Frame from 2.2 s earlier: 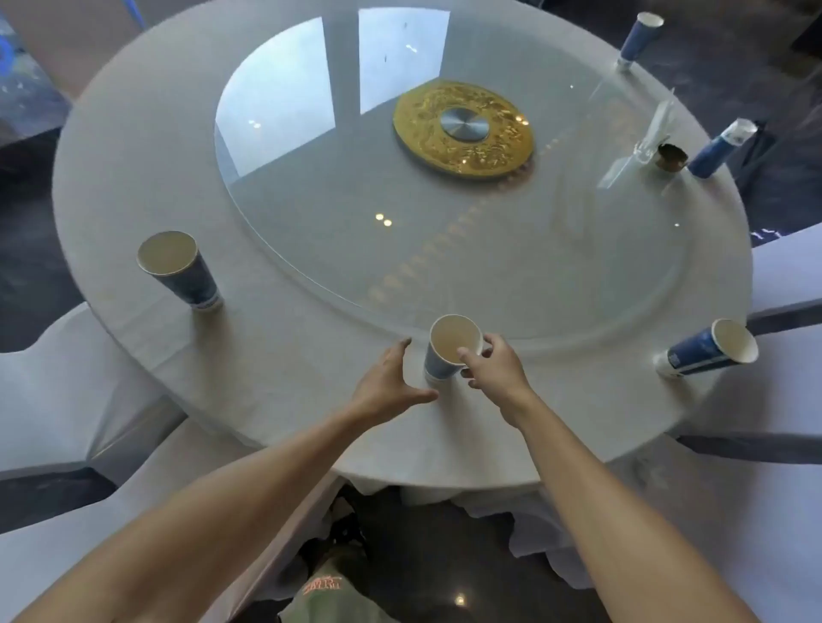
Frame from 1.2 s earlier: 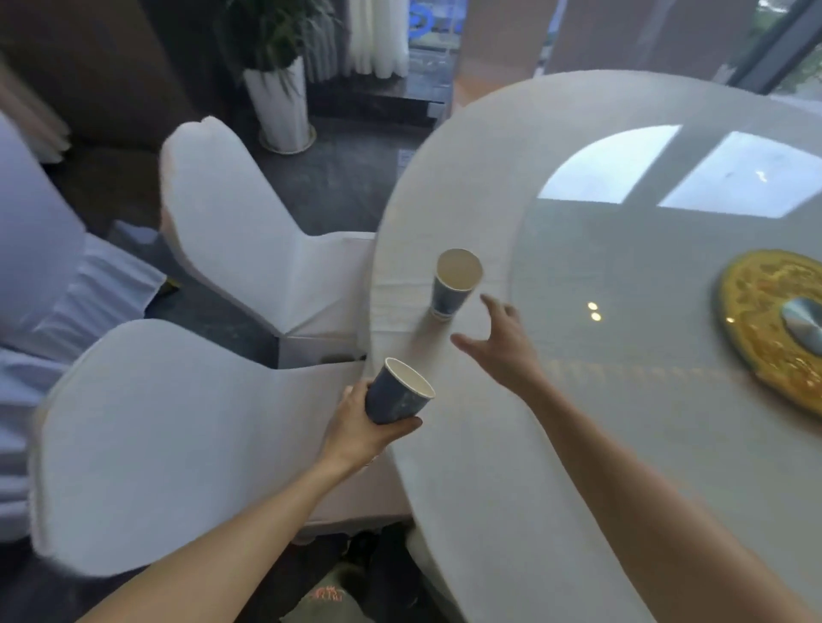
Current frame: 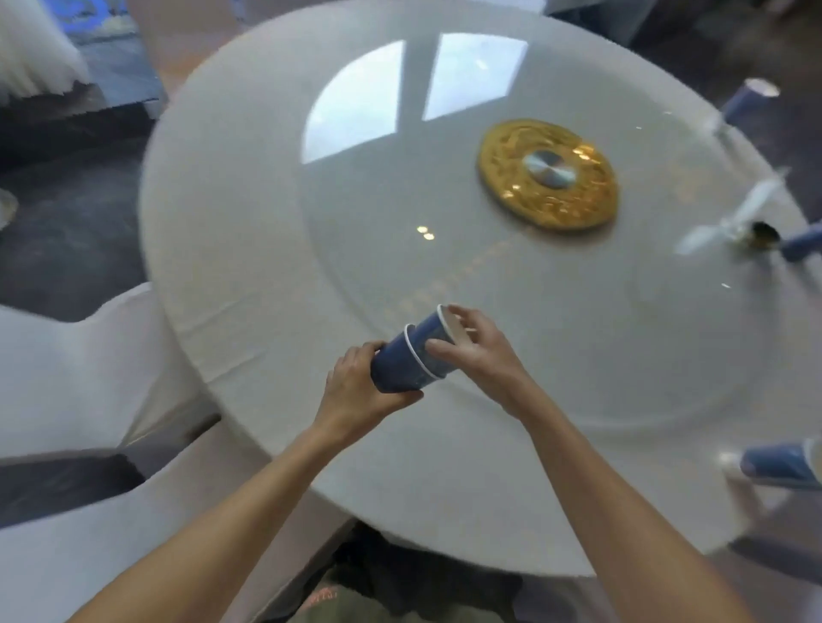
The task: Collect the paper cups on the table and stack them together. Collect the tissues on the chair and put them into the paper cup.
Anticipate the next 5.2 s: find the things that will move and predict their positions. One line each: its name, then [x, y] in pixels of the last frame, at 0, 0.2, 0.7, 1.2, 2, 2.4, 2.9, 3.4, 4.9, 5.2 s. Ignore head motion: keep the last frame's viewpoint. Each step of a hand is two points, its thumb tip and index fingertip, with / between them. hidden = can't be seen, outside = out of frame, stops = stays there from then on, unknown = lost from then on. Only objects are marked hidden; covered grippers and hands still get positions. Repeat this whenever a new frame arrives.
blue paper cup: [397, 366] [495, 392] [679, 482] [770, 550] [794, 592] outside outside outside outside outside
blue paper cup: [434, 340] [529, 380] [700, 476] [784, 534] [814, 588] hidden hidden hidden hidden hidden
blue paper cup: [777, 464] [777, 464] [777, 464] [774, 467] outside outside [764, 620] [683, 606] outside outside
left hand: [420, 396]/[392, 350] [519, 429]/[499, 372] [701, 527]/[686, 464] [797, 591]/[768, 524] outside/[787, 574] outside outside/[801, 621] outside/[698, 596] outside outside
right hand: [428, 348]/[445, 313] [526, 385]/[532, 359] [746, 472]/[756, 443] [801, 491]/outside outside outside outside/[816, 595] [707, 610]/[693, 566] outside outside

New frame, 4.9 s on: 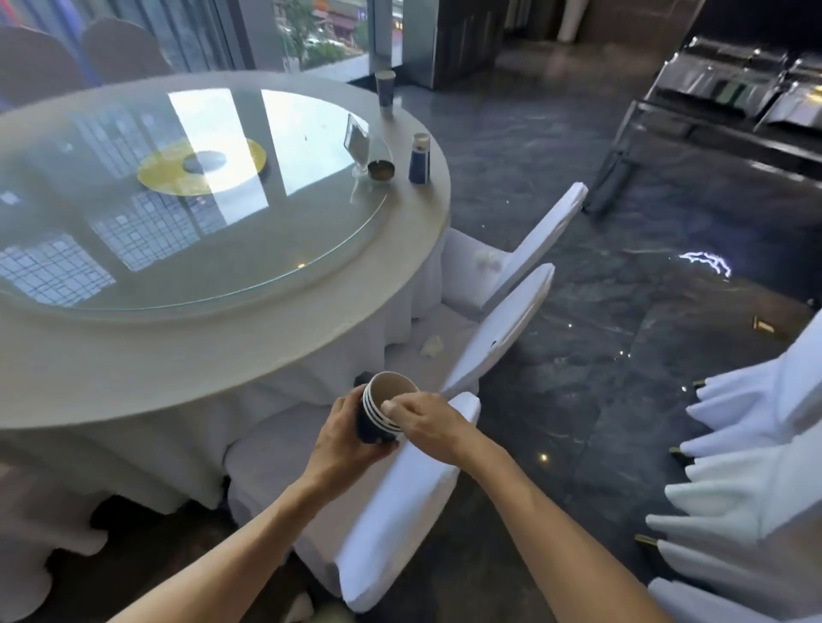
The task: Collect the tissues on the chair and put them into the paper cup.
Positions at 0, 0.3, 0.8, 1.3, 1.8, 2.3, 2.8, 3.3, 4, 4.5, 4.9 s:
blue paper cup: [370, 421] [403, 410] [426, 347] [415, 311] [417, 315] [426, 340] [448, 297] [501, 234] [510, 206] [489, 222] [478, 243]
blue paper cup: [389, 397] [415, 385] [433, 329] [411, 294] [409, 301] [419, 327] [444, 284] [499, 223] [507, 196] [483, 213] [472, 235]
crumpled white tissue: [432, 346] [432, 346] [432, 346] [432, 346] [432, 346] [437, 310] [443, 270] [495, 229] [507, 207] [486, 223] [476, 243]
left hand: [399, 444]/[378, 391] [435, 431]/[400, 380] [452, 352]/[419, 329] [436, 308]/[404, 299] [431, 308]/[399, 308] [437, 332]/[407, 335] [464, 293]/[434, 287] [521, 232]/[491, 223] [526, 205]/[497, 200] [499, 221]/[477, 214] [486, 241]/[465, 237]
right hand: [387, 408]/[398, 432] [426, 396]/[422, 399] [457, 324]/[449, 326] [450, 287]/[436, 262] [439, 326]/[414, 316] [457, 349]/[453, 356] [442, 263]/[449, 263] [501, 216]/[491, 221] [518, 173]/[506, 174] [504, 223]/[484, 213] [495, 254]/[474, 250]

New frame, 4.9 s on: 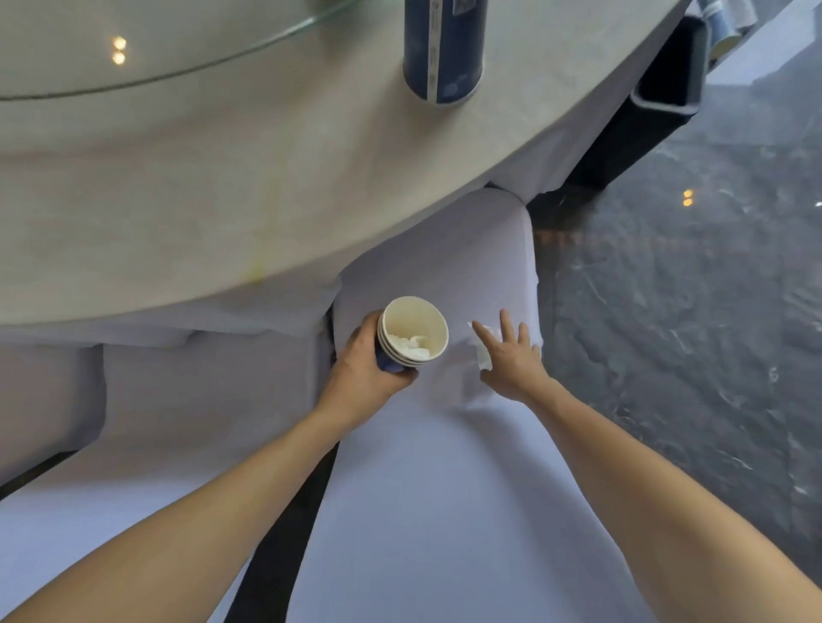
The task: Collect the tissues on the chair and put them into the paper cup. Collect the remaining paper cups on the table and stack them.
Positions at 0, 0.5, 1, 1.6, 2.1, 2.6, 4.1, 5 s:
blue paper cup: [392, 358] [415, 376] [446, 383] [739, 482] [684, 481] [532, 369] outside hidden
blue paper cup: [414, 329] [437, 350] [485, 343] outside [729, 390] [524, 288] outside outside
blue paper cup: [444, 46] [444, 46] [444, 46] [444, 46] [444, 46] [444, 46] outside outside
crumpled white tissue: [410, 347] [433, 366] [478, 370] hidden hidden hidden hidden hidden
crumpled white tissue: [483, 349] [480, 366] [556, 275] [662, 361] [810, 481] [515, 301] outside outside
left hand: [414, 374]/[395, 318] [435, 394]/[417, 338] [481, 416]/[452, 321] outside/[755, 376] [779, 501]/[662, 389] [629, 363]/[470, 305] outside outside
right hand: [488, 371]/[477, 322] [485, 365]/[489, 362] [531, 281]/[549, 292] outside/[748, 510] outside/[786, 515] [696, 89]/outside outside outside

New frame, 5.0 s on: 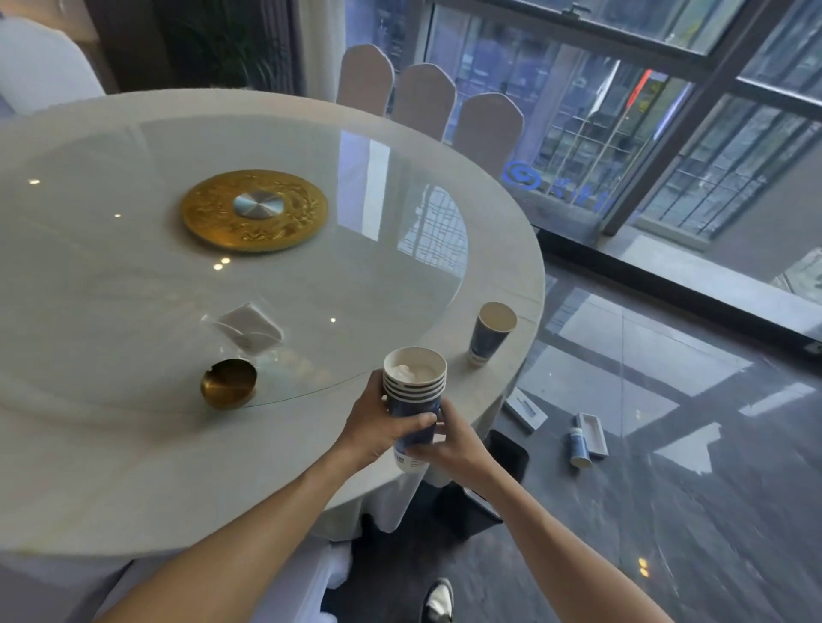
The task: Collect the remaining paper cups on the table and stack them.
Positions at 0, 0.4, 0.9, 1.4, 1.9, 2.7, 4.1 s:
blue paper cup: [415, 367] [438, 347] [456, 334] [459, 303] [547, 254] [597, 347] [602, 416]
blue paper cup: [415, 426] [436, 402] [466, 380] [471, 345] [543, 300] hidden hidden
blue paper cup: [491, 333] [491, 333] [491, 333] [485, 336] [540, 359] [577, 389] hidden
crumpled white tissue: [410, 374] [434, 352] [454, 338] [455, 308] [541, 257] hidden [597, 416]
left hand: [433, 423]/[404, 378] [461, 390]/[423, 360] [485, 368]/[444, 340] [490, 332]/[446, 307] [566, 291]/[524, 258] [593, 342]/[578, 340] [589, 420]/[581, 409]
right hand: [406, 450]/[419, 407] [472, 383]/[489, 342] [482, 331]/[511, 285] [483, 346]/[492, 311] [531, 352]/[551, 320] [572, 368]/[606, 345] [623, 429]/[607, 416]

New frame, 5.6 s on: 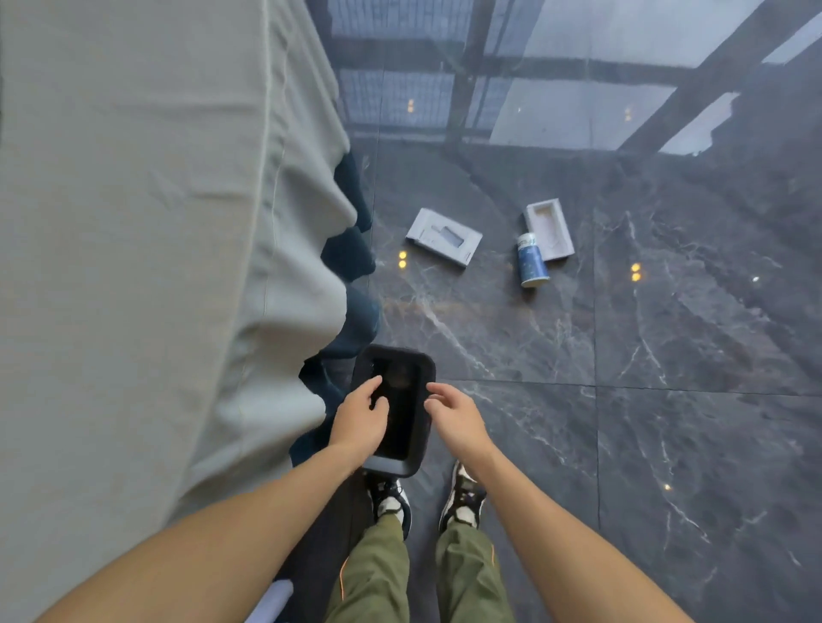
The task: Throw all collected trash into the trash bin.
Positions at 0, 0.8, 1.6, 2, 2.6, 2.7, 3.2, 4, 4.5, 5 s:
blue paper cup: [530, 261] [530, 261] [530, 261] [530, 261] [537, 254] [533, 260] [515, 259] [462, 205] [460, 196] [490, 199]
white power bank box: [444, 238] [444, 238] [444, 238] [444, 238] [444, 238] [444, 238] [444, 238] [444, 238] [458, 242] [537, 190]
left hand: [381, 398]/[377, 374] [738, 289]/[643, 146] [705, 132]/[640, 35] [641, 161]/[599, 87] [537, 237]/[526, 192] [531, 243]/[522, 203] [519, 260]/[524, 231] [474, 220]/[458, 207] [474, 213]/[454, 204] [501, 214]/[484, 203]
right hand: [432, 404]/[428, 387] [809, 264]/outside [771, 118]/[816, 51] [682, 141]/[706, 95] [543, 238]/[555, 226] [536, 248]/[549, 239] [518, 259]/[529, 248] [507, 204]/[512, 206] [464, 260]/[473, 222] [529, 222]/[558, 205]

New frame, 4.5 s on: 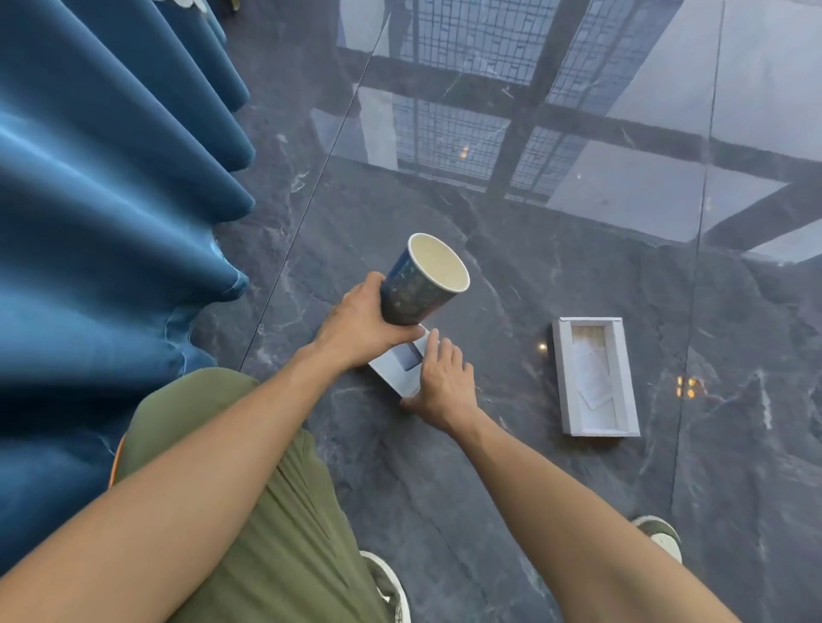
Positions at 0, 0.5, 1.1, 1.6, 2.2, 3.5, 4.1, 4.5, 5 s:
blue paper cup: [421, 281] [487, 296] [570, 355] [579, 365] [547, 355] hidden hidden hidden hidden
white power bank box: [402, 364] [576, 306] [586, 381] [589, 393] [569, 388] hidden hidden hidden hidden
white box tray: [596, 376] [596, 376] [625, 371] [553, 335] hidden hidden hidden hidden hidden
left hand: [423, 330]/[392, 299] [487, 342]/[461, 307] [586, 389]/[564, 357] [597, 389]/[576, 370] [568, 374]/[548, 364] unknown
right hand: [403, 404]/[439, 333] [547, 366]/[614, 343] [591, 389]/[624, 397] [574, 394]/[575, 390] [566, 384]/[569, 384] unknown

